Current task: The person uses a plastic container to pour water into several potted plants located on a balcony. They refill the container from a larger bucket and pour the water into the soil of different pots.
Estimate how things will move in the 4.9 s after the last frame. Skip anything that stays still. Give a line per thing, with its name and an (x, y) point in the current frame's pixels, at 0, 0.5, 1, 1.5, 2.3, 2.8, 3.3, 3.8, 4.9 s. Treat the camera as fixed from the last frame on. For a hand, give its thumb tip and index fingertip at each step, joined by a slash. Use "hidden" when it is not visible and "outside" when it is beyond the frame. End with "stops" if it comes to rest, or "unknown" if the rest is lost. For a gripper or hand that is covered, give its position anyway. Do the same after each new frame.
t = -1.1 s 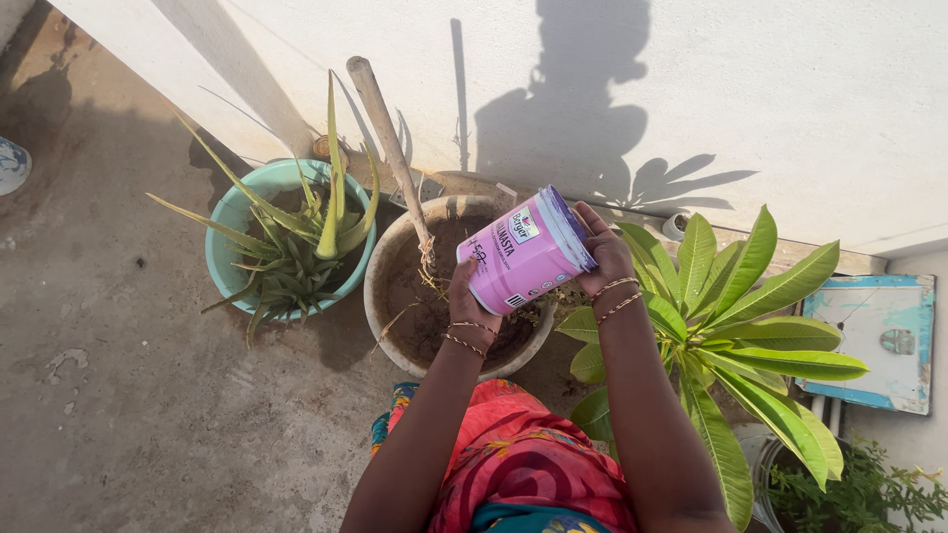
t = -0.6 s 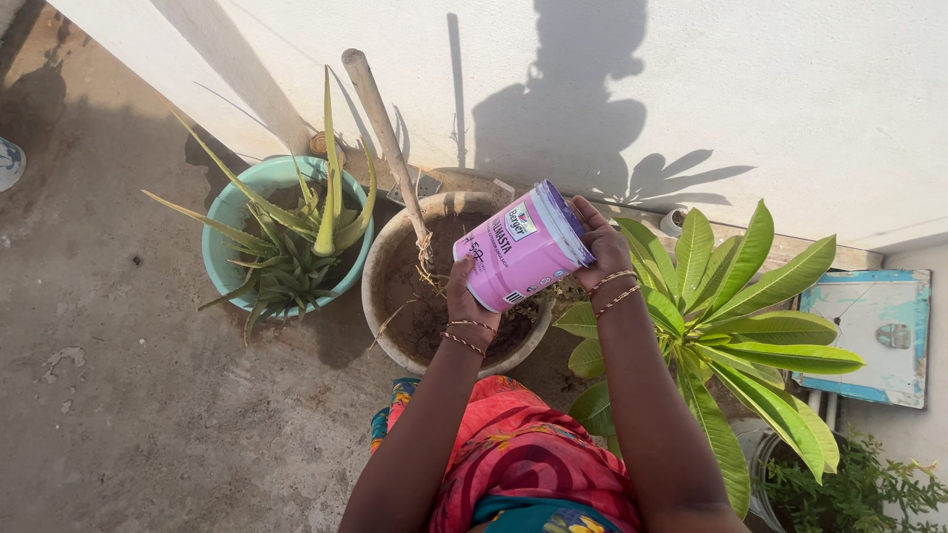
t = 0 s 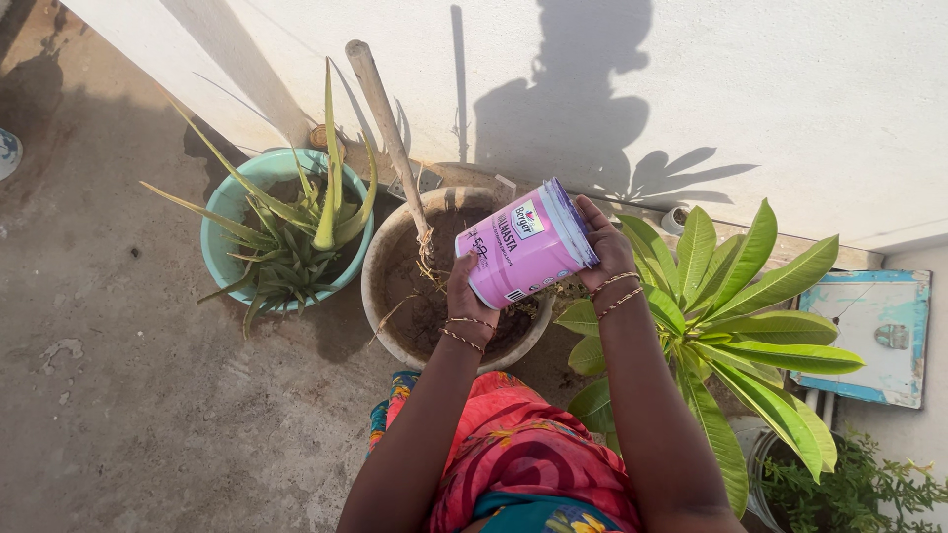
pink plastic paint container: (526, 244) (522, 247) (518, 248) (475, 260) (247, 292) (146, 284) (97, 254) (98, 236) (130, 258)
left hand: (471, 252)/(484, 239) (469, 256)/(484, 241) (463, 259)/(480, 242) (416, 287)/(442, 261) (167, 336)/(204, 300) (53, 331)/(91, 298) outside/(36, 271) outside/(40, 238) (37, 265)/(83, 249)
right hand: (580, 235)/(579, 199) (578, 239)/(576, 201) (573, 242)/(571, 198) (531, 240)/(523, 194) (309, 260)/(307, 214) (208, 214)/(204, 210) (174, 225)/(164, 183) (174, 223)/(174, 181) (195, 258)/(208, 216)

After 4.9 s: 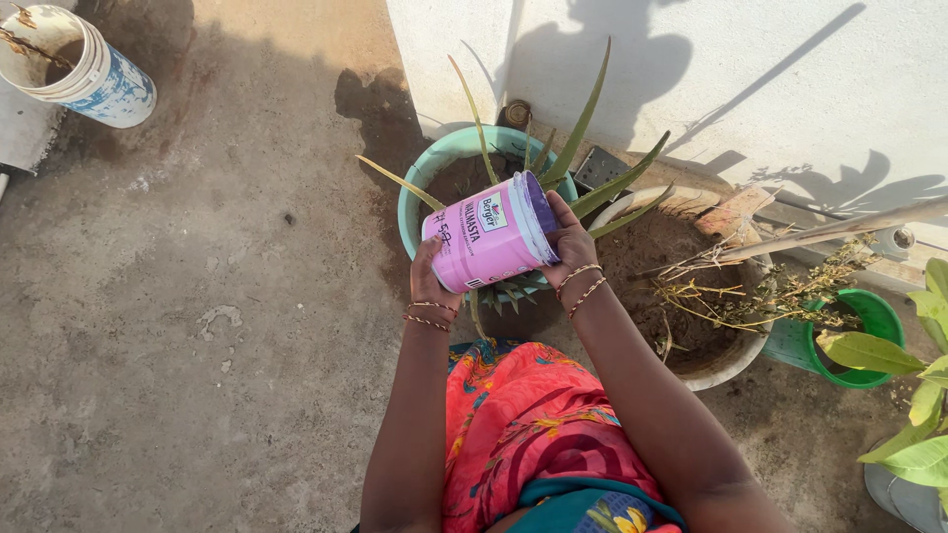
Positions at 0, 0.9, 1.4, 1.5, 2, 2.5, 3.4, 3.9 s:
pink plastic paint container: (490, 232) (472, 154) (478, 139) (496, 143) (571, 123) (539, 118) (473, 138) (449, 158)
left hand: (436, 238)/(451, 222) (417, 162)/(434, 146) (424, 146)/(423, 125) (444, 142)/(443, 119) (515, 125)/(539, 106) (485, 120)/(505, 103) (424, 139)/(419, 123) (401, 169)/(399, 158)
right hand: (540, 235)/(549, 193) (536, 123)/(521, 109) (542, 118)/(530, 98) (555, 125)/(546, 103) (635, 122)/(632, 95) (607, 103)/(596, 86) (538, 125)/(519, 114) (526, 138)/(528, 113)

